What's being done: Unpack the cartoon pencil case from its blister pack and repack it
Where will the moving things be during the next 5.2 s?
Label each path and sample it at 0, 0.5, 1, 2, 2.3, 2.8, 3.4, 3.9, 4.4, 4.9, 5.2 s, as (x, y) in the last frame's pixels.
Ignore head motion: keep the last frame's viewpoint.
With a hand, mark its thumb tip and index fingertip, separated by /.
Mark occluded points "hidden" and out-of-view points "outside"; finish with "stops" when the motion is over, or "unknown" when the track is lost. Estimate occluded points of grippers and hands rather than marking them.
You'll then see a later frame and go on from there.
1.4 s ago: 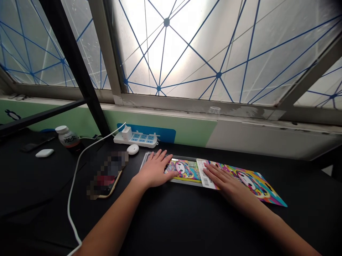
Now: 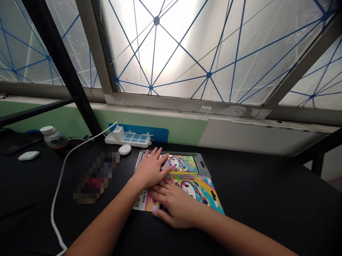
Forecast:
green cartoon pencil case: (172, 164) (173, 163) (171, 161) (177, 160) (175, 200) (176, 202) (180, 204) (181, 199) (173, 202) (169, 200) (171, 208)
colorful printed backing card: (179, 194) (186, 191) (175, 241) stops
left hand: (172, 167)/(169, 154) (170, 167)/(168, 154) (170, 165)/(166, 155) (163, 164)/(162, 154) (155, 204)/(157, 187) (151, 212)/(143, 176) (152, 207)/(143, 179) (153, 203)/(150, 193) (156, 215)/(146, 177) (156, 217)/(146, 173) (142, 198)/(149, 181)
right hand: (153, 215)/(146, 193) (154, 213)/(148, 195) (183, 162)/(184, 157) (198, 169)/(193, 157) (209, 207)/(197, 201) (202, 223)/(197, 200) (215, 205)/(210, 179) (209, 197)/(208, 186) (188, 194)/(188, 186) (175, 183)/(178, 184) (181, 203)/(182, 198)

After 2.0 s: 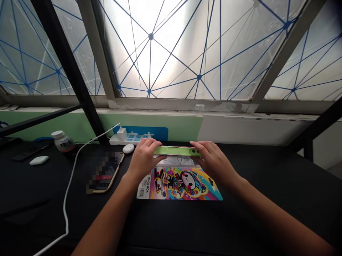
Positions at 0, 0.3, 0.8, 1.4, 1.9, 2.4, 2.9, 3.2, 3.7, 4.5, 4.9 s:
green cartoon pencil case: (176, 151) (177, 185) (177, 187) (181, 188) (182, 185) (175, 188) (172, 186) (173, 190) (180, 188) (181, 158) (173, 156)
left hand: (164, 156)/(162, 147) (159, 190)/(160, 175) (156, 198)/(147, 168) (157, 192)/(147, 171) (157, 189)/(154, 183) (160, 199)/(150, 168) (161, 200)/(149, 165) (147, 182)/(153, 172) (155, 190)/(152, 171) (170, 167)/(157, 142) (164, 160)/(155, 149)
right hand: (195, 157)/(189, 147) (206, 188)/(195, 183) (201, 202)/(196, 185) (212, 186)/(207, 166) (207, 181)/(206, 174) (188, 179)/(187, 174) (176, 172)/(178, 173) (181, 183)/(182, 180) (219, 217)/(208, 177) (205, 170)/(205, 152) (190, 161)/(187, 152)

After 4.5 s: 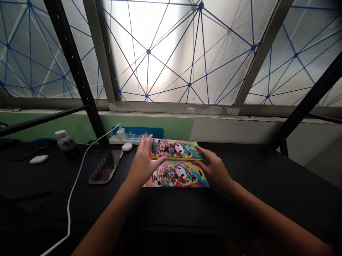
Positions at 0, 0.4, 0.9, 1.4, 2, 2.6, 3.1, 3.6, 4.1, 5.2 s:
green cartoon pencil case: (174, 150) (168, 152) (172, 152) (164, 153) (160, 153) (161, 153) (162, 160) (161, 161) (161, 161) (172, 162)
colorful printed backing card: (174, 176) (174, 176) (168, 177) (172, 176) (172, 185) (190, 181) (205, 170) (212, 169) stops
clear plastic blister tray: (167, 153) (167, 153) (172, 152) (164, 151) (161, 151) (162, 150) (163, 158) (163, 158) (163, 158) (169, 157)
left hand: (165, 157)/(153, 137) (160, 155)/(152, 146) (171, 149)/(165, 143) (168, 154)/(164, 147) (164, 156)/(158, 147) (161, 154)/(161, 150) (166, 160)/(163, 157) (166, 160)/(165, 155) (166, 160)/(165, 155) (155, 140)/(162, 142)
right hand: (194, 160)/(195, 146) (182, 156)/(180, 148) (171, 176)/(169, 164) (169, 189)/(165, 168) (173, 171)/(177, 168) (188, 160)/(191, 161) (188, 156)/(188, 154) (194, 156)/(195, 158) (196, 156)/(197, 156) (194, 157)/(195, 154)

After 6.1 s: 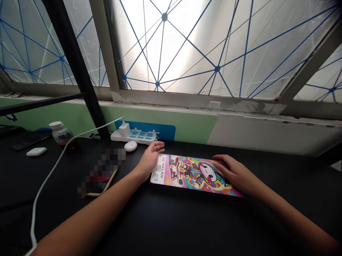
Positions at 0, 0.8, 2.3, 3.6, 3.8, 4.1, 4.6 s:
colorful printed backing card: (192, 174) (193, 168) (195, 152) (188, 169) (185, 168) (187, 168) (205, 173)
left hand: (159, 156)/(163, 144) (160, 142)/(163, 146) (184, 176)/(187, 151) (187, 186)/(182, 156) (185, 183)/(178, 155) (184, 185)/(177, 155) (179, 184)/(175, 155)
right hand: (211, 162)/(210, 159) (215, 166)/(220, 161) (210, 179)/(215, 152) (196, 195)/(189, 169) (193, 196)/(188, 169) (176, 197)/(174, 165) (200, 195)/(192, 166)

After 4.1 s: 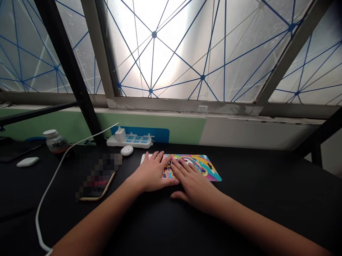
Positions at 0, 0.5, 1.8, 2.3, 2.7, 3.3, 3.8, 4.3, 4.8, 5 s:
green cartoon pencil case: hidden hidden (171, 164) (172, 160) (172, 160) (174, 160) (173, 161) (175, 160) (173, 159) (177, 154)
colorful printed backing card: (181, 168) (197, 170) (255, 186) (181, 191) (179, 189) stops
clear plastic blister tray: hidden hidden (170, 167) (171, 162) (170, 161) (175, 162) stops
left hand: (178, 182)/(171, 156) (174, 182)/(169, 156) (171, 170)/(168, 155) (170, 163)/(172, 158) (169, 164)/(172, 158) (170, 164)/(174, 158) (166, 160)/(166, 153) (166, 161)/(166, 153) (164, 158)/(161, 146) (163, 159)/(162, 148)
right hand: (172, 195)/(169, 165) (193, 191)/(185, 165) (232, 181)/(212, 166) (148, 215)/(144, 189) (153, 208)/(144, 191) (151, 204)/(145, 193) (182, 158)/(184, 155) (183, 163)/(185, 155) (185, 163)/(187, 154) (192, 159)/(191, 152)

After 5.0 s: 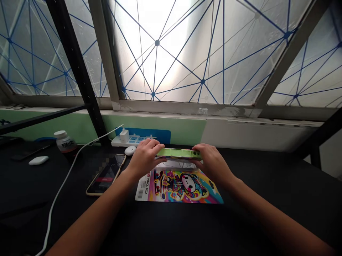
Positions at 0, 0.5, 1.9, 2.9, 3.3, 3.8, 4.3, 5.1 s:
green cartoon pencil case: (178, 154) (178, 193) (186, 190) (176, 187) (179, 190) (182, 188) (181, 187) (172, 159)
left hand: (165, 158)/(163, 148) (155, 207)/(156, 181) (156, 197)/(156, 187) (156, 198)/(151, 170) (153, 195)/(152, 176) (146, 190)/(150, 175) (152, 197)/(148, 171) (161, 162)/(153, 151)
right hand: (191, 159)/(191, 152) (206, 206)/(200, 196) (214, 188)/(211, 185) (175, 178)/(176, 173) (208, 235)/(192, 205) (218, 197)/(207, 183) (213, 199)/(210, 176) (194, 164)/(190, 156)

